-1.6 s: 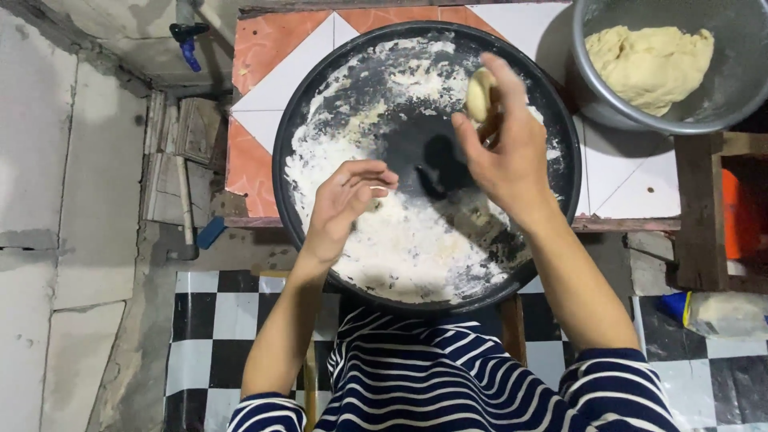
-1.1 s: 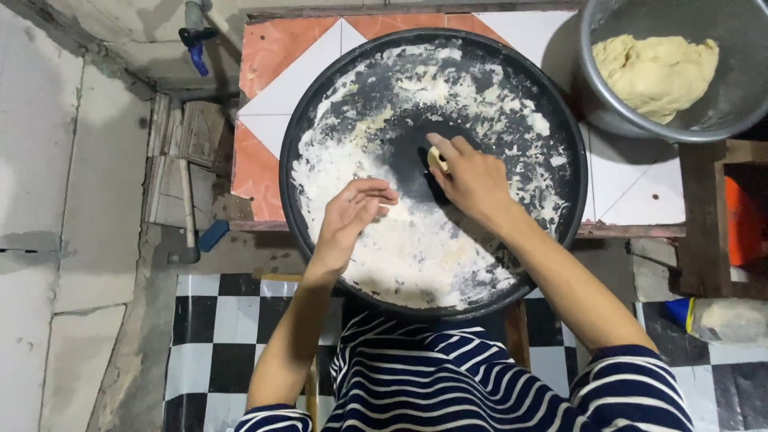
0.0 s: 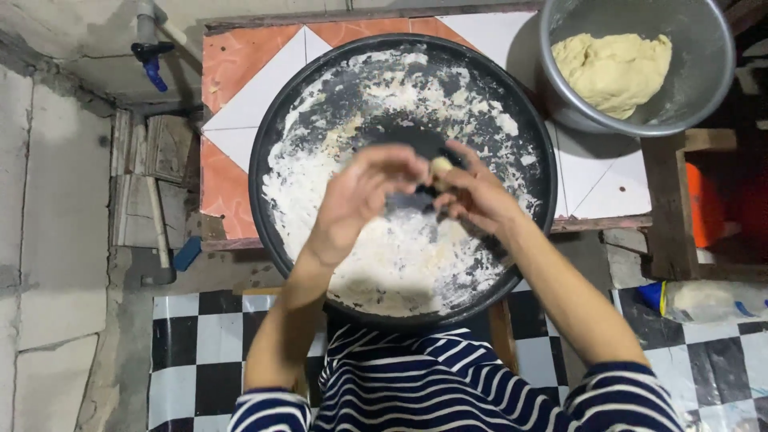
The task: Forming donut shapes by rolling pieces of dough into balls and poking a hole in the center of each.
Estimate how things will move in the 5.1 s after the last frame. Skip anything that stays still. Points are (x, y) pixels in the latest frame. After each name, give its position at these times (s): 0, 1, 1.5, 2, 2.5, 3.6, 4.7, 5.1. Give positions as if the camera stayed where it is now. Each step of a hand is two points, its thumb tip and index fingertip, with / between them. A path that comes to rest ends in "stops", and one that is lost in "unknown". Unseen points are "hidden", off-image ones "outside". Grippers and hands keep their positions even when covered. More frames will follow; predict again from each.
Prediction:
small dough ring: (440, 168) (439, 73) stops
large lump of dough: (612, 72) (612, 72) (612, 72) (652, 84) (624, 75) (625, 99) stops
left hand: (387, 201)/(408, 156) (358, 194)/(369, 180) (427, 189)/(425, 158) (625, 117)/(638, 63) (582, 106)/(623, 41) (633, 91)/(621, 69) (623, 44)/(627, 31) (605, 81)/(625, 48)
right hand: (439, 177)/(443, 143) (376, 184)/(369, 159) (410, 219)/(390, 215) (677, 86)/(727, 21) (608, 118)/(652, 26) (610, 109)/(612, 65) (623, 90)/(620, 56) (594, 93)/(605, 92)

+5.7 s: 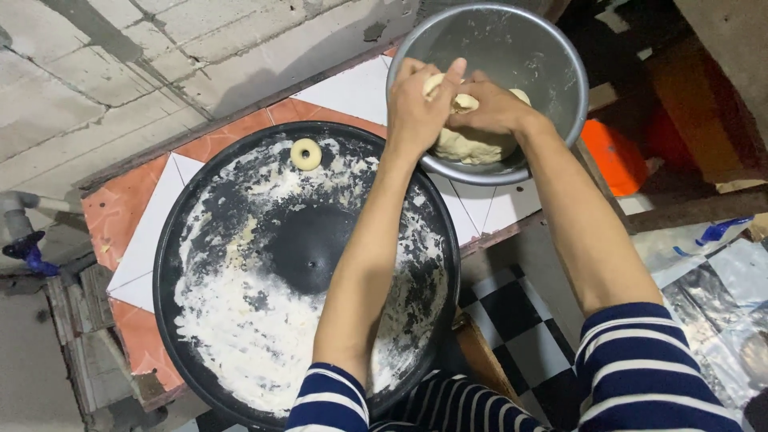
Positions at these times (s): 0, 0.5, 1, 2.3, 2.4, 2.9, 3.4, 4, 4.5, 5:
small dough ball: hidden hidden hidden hidden hidden hidden (417, 85) (300, 246) (290, 285) (291, 315)
large lump of dough: (475, 124) (476, 124) (467, 125) (471, 126) (471, 126) (475, 129) (474, 132) (469, 174) (462, 154) (462, 154)
left hand: (455, 65)/(451, 88) (457, 71)/(453, 100) (436, 120)/(443, 111) (458, 71)/(453, 101) (450, 70)/(444, 82) (474, 106)/(461, 104) (409, 77)/(430, 80) (297, 214)/(308, 216) (282, 278)/(288, 256) (275, 322)/(294, 289)
right hand: (443, 123)/(440, 98) (451, 121)/(443, 104) (456, 117)/(451, 104) (459, 112)/(447, 92) (455, 109)/(450, 97) (458, 124)/(444, 95) (447, 114)/(442, 109) (458, 154)/(459, 140) (493, 178)/(485, 140) (297, 326)/(308, 336)

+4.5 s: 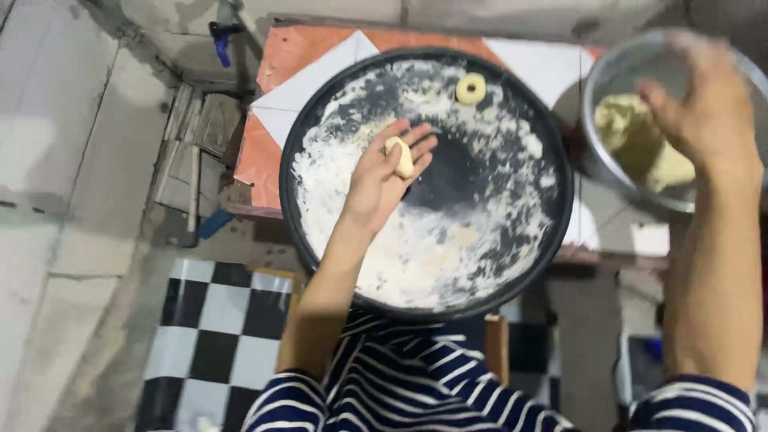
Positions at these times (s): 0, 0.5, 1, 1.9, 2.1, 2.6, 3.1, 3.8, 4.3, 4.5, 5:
small dough ball: (400, 156) (399, 176) (385, 184) (355, 186) (347, 187) (349, 196) (381, 181) (409, 163) (383, 224) (397, 193) (373, 150)
large lump of dough: (642, 142) (642, 142) (642, 142) (642, 142) (625, 44) stops
left hand: (396, 145)/(405, 128) (390, 169)/(408, 153) (381, 174)/(392, 156) (325, 150)/(352, 170) (316, 151)/(352, 194) (324, 156)/(351, 196) (368, 156)/(350, 119) (278, 182)/(314, 113) (324, 187)/(336, 114) (397, 216)/(386, 144) (370, 141)/(391, 140)
right hand: (642, 106)/(650, 57) (400, 189)/(403, 208) (398, 209)/(401, 232) unknown

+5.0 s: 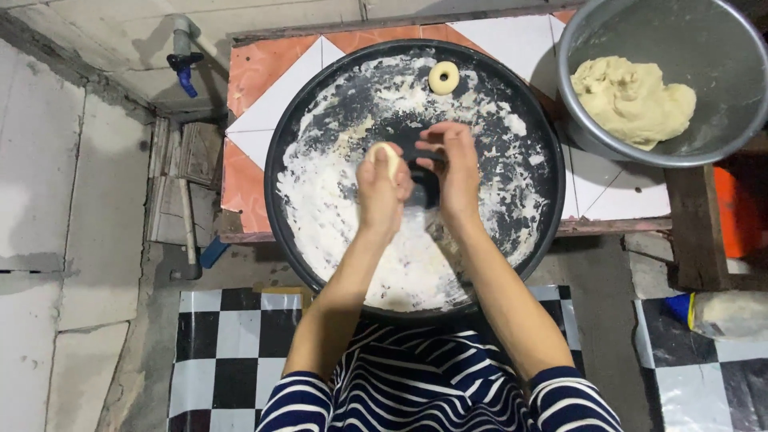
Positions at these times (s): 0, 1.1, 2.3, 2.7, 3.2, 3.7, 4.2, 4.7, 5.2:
small dough ball: (384, 160) (416, 162) (429, 173) (404, 179) (364, 163) (397, 162) (393, 184) (406, 184) (449, 175)
left hand: (383, 151)/(403, 153) (355, 165)/(424, 131) (425, 164)/(439, 148) (393, 155)/(412, 163) (362, 156)/(376, 151) (403, 165)/(401, 136) (379, 158)/(392, 181) (406, 174)/(403, 132) (368, 158)/(422, 131)
right hand: (450, 131)/(435, 131) (409, 171)/(417, 136) (429, 173)/(429, 139) (414, 199)/(410, 148) (422, 195)/(415, 170) (433, 165)/(423, 155) (429, 166)/(419, 160) (395, 199)/(394, 154) (448, 172)/(434, 169)

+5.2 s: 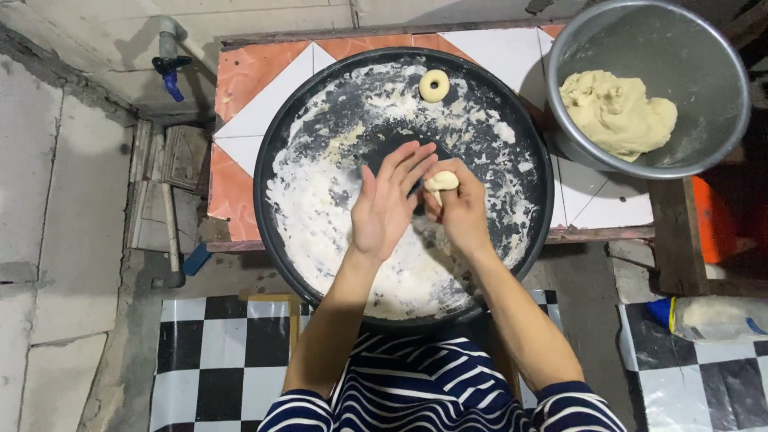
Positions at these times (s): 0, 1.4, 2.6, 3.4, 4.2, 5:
small dough ball: (442, 184) (380, 179) (450, 204) (435, 198) (373, 182) (438, 182)
left hand: (362, 167)/(415, 140) (359, 162)/(384, 166) (390, 175)/(420, 152) (449, 209)/(447, 172) (370, 168)/(386, 168) (388, 197)/(436, 148)
right hand: (441, 180)/(427, 177) (424, 208)/(419, 174) (441, 197)/(433, 202) (424, 200)/(423, 165) (414, 222)/(414, 185) (426, 186)/(422, 159)

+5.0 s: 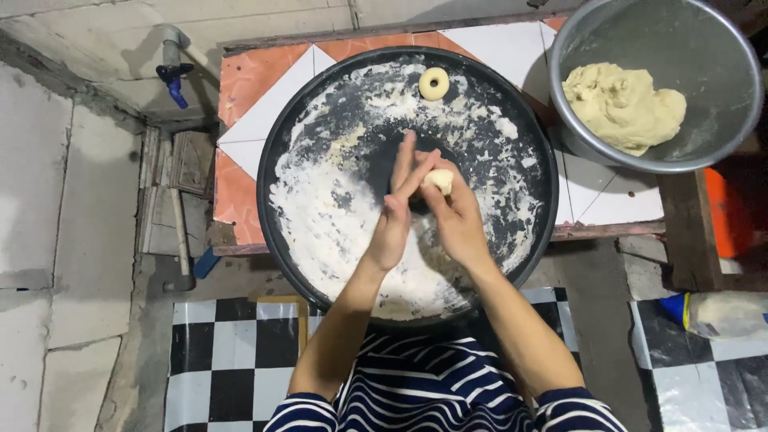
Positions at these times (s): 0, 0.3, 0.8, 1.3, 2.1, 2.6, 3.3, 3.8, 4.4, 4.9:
small dough ball: (438, 181) (460, 188) (437, 179) (443, 182) (409, 181) (418, 209) (425, 205) (432, 202) (422, 208) (411, 210)
left hand: (385, 198)/(434, 146) (401, 179)/(430, 157) (411, 184)/(428, 165) (420, 183)/(437, 157) (424, 183)/(418, 145) (398, 182)/(425, 193) (432, 245)/(420, 133) (374, 150)/(440, 110) (421, 191)/(412, 82) (399, 152)/(415, 81)
right hand: (426, 186)/(421, 158) (448, 189)/(445, 181) (442, 181)/(427, 157) (439, 191)/(430, 180) (423, 201)/(430, 147) (450, 171)/(428, 146) (446, 198)/(430, 140) (457, 186)/(453, 107) (469, 150)/(471, 84) (415, 221)/(450, 141)

